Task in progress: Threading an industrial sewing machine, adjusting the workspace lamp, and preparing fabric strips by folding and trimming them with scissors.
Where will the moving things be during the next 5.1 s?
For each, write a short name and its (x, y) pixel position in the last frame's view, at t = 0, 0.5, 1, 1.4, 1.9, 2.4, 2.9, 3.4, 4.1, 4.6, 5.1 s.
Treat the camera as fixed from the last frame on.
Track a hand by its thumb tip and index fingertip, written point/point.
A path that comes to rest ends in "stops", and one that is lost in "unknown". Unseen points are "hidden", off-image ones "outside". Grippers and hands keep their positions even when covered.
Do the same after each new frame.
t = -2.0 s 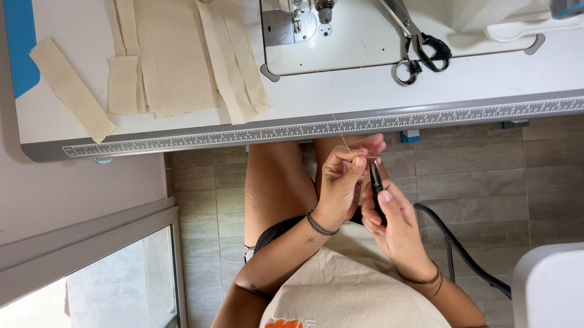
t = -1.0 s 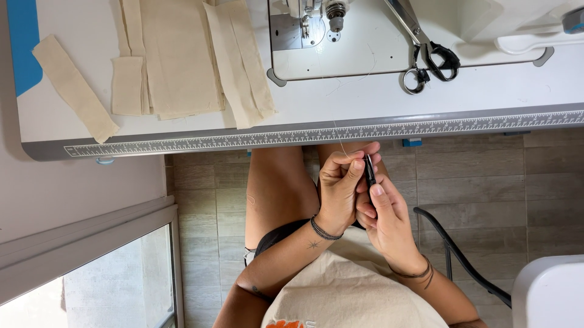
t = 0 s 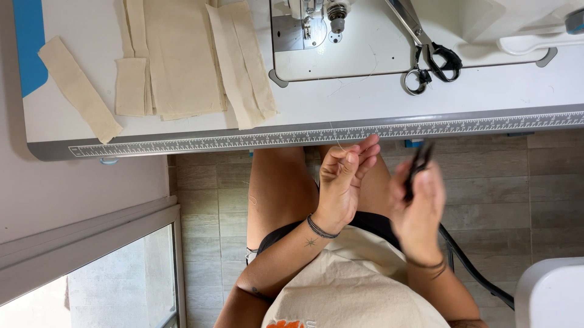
black thread snips: (417, 170) (433, 96) stops
white sewing thread: (344, 149) (343, 148) (343, 145) (341, 148) (313, 84) (318, 36) (307, 44) (312, 33) (313, 32) (321, 115) (323, 142)
left hand: (354, 155)/(359, 151) (355, 158)/(352, 166) (346, 149)/(349, 152) (316, 143)/(305, 122) (309, 89)/(307, 85) (322, 132)/(324, 135) (305, 42)/(294, 32) (291, 30)/(292, 36) (294, 32)/(295, 37) (317, 83)/(334, 76) (305, 146)/(308, 143)
right hand: (419, 167)/(401, 166) (383, 138)/(394, 133) (353, 146)/(358, 144) (347, 145)/(355, 146) (317, 73)/(323, 79) (322, 43)/(318, 39) (319, 51)/(313, 46) (350, 20)/outside (332, 19)/(340, 19) (325, 121)/(325, 120) (343, 136)/(345, 134)

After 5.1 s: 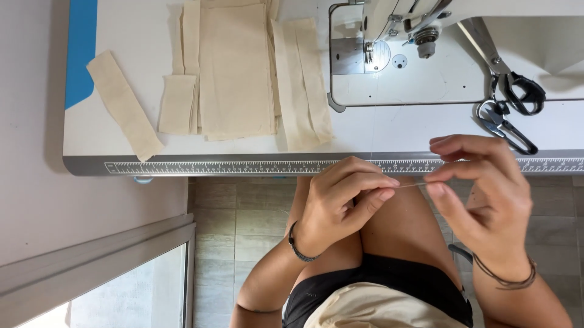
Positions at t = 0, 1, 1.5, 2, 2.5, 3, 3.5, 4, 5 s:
white sewing thread: (411, 185) (361, 249) (374, 143) (375, 50) (378, 53) (377, 52) (374, 52) (372, 52) (356, 31)
left hand: (390, 190)/(394, 186) (344, 243)/(355, 236) (369, 143)/(372, 141) (363, 43)/(362, 39) (373, 53)/(367, 46) (373, 52)/(368, 47) (373, 53)/(366, 50) (368, 50)/(365, 49) (345, 26)/(349, 31)
right hand: (436, 181)/(434, 177) (370, 253)/(373, 248) (381, 142)/(384, 146) (383, 54)/(388, 56) (383, 53)/(384, 53) (383, 53)/(383, 54) (379, 52)/(383, 54) (376, 51)/(384, 55) (364, 84)/(370, 88)

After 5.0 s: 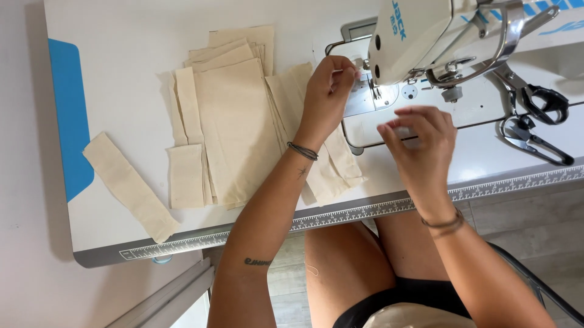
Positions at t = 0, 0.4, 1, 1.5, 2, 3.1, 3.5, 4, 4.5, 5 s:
white sewing thread: (361, 73) (361, 77) (326, 81) (323, 80) (299, 82) (411, 149) (415, 145) (412, 154) (407, 147) (374, 87)
left hand: (349, 70)/(354, 73) (331, 65)/(335, 68) (276, 47)/(279, 51) (260, 46)/(266, 49) (191, 44)/(199, 43) (411, 150)/(419, 134) (410, 145)/(408, 148) (408, 154)/(405, 157) (403, 147)/(401, 150) (369, 85)/(369, 89)
right hand: (380, 124)/(389, 129) (405, 186)/(415, 155) (427, 169)/(427, 162) (403, 164)/(408, 163) unknown

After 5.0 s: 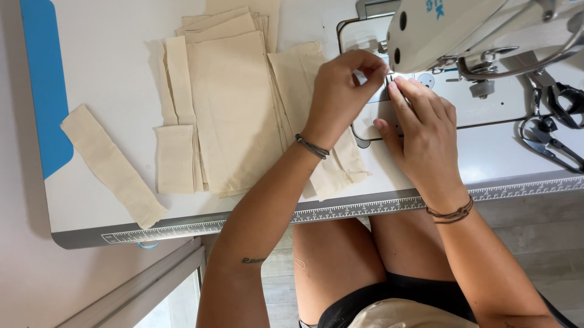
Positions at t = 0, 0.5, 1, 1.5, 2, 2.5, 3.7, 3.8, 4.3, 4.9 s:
left hand: (382, 69)/(382, 74) (380, 79)/(379, 87) (386, 76)/(386, 83) (378, 72)/(380, 86) (378, 75)/(375, 87) (378, 76)/(376, 88) (380, 71)/(379, 86) (380, 69)/(379, 86) (382, 66)/(383, 83) (384, 83)/(385, 94)
right hand: (379, 117)/(389, 84) (379, 115)/(388, 82) (380, 113)/(386, 78) (385, 113)/(392, 87) (386, 112)/(392, 88) (389, 115)/(395, 90) (385, 116)/(394, 89) (384, 116)/(394, 90) (385, 116)/(394, 89) (393, 111)/(408, 91)

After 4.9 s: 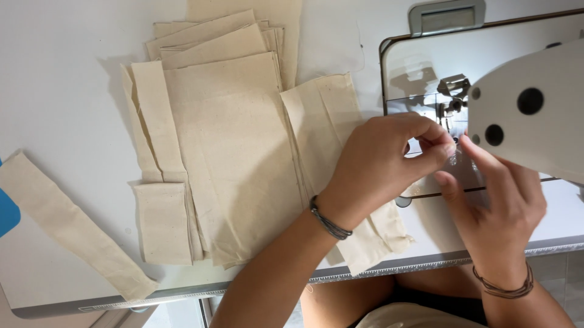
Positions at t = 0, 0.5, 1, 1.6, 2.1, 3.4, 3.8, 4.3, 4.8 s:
white sewing thread: (455, 144) (461, 170) (447, 119) stops
left hand: (448, 148)/(446, 158) (458, 170)/(453, 178) (436, 121)/(436, 131) (435, 121)/(439, 134) (434, 120)/(433, 135) (435, 121)/(433, 138) (436, 120)/(434, 138) (435, 121)/(433, 137) (440, 123)/(433, 142)
right hand: (444, 167)/(467, 143) (461, 162)/(467, 171) (431, 168)/(452, 131) (436, 164)/(446, 130) stops

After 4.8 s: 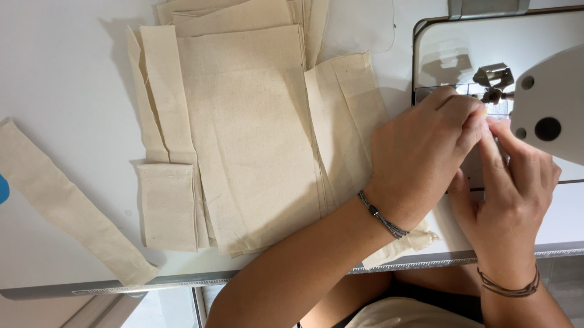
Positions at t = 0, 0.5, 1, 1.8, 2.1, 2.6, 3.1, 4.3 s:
white sewing thread: (486, 109) (488, 111) (472, 113) (473, 122) (483, 102) (491, 105) outside (486, 130)
left hand: (474, 114)/(464, 134) (479, 110)/(471, 131) (472, 111)/(471, 121) (490, 131)/(478, 106) (501, 105)/(491, 103) (471, 99)/(480, 96) (470, 109)/(479, 105) (423, 113)/(452, 110)
right hand: (462, 161)/(476, 126) (490, 124)/(550, 91) (496, 116)/(491, 97) (519, 127)/(571, 101) outside outside outside (518, 165)/(511, 149)

